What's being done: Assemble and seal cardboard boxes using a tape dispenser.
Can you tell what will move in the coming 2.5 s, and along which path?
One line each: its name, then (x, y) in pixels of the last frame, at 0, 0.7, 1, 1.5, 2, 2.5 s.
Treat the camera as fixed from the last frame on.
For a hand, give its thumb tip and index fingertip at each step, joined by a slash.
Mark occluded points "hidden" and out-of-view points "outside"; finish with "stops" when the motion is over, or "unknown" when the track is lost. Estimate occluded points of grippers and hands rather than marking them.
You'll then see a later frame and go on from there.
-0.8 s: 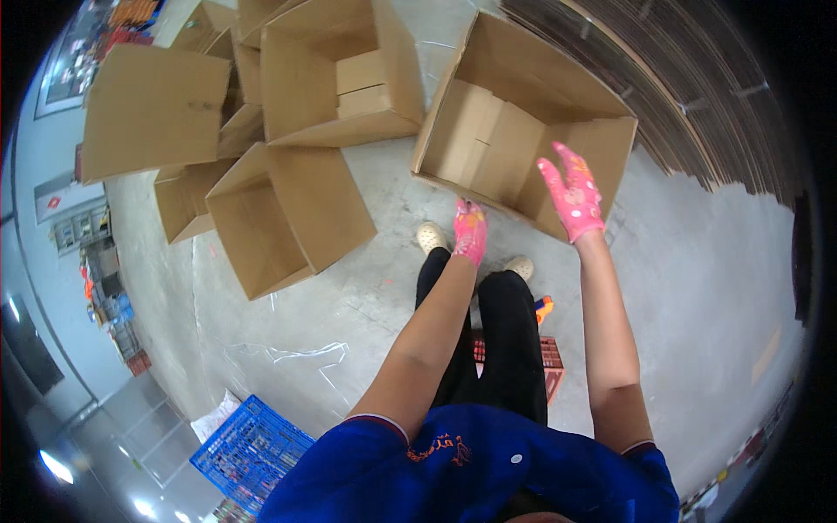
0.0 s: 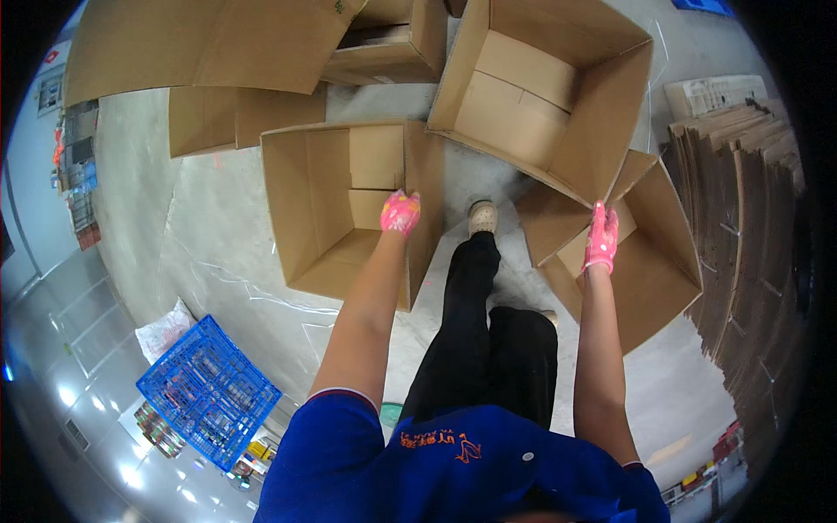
open brown cardboard box: (351, 209) (283, 306) (237, 359) (223, 345) (176, 315) (112, 219)
large open brown cardboard box: (209, 42) (209, 42) (209, 42) (209, 42) outside outside
left hand: (418, 190)/(401, 191) (368, 328)/(363, 318) (337, 345)/(333, 337) (278, 349)/(281, 362) (223, 321)/(232, 331) (149, 218)/(150, 227)
right hand: (595, 205)/(607, 209) (545, 219)/(557, 206) (534, 227)/(549, 223) (254, 152)/(263, 126) unknown

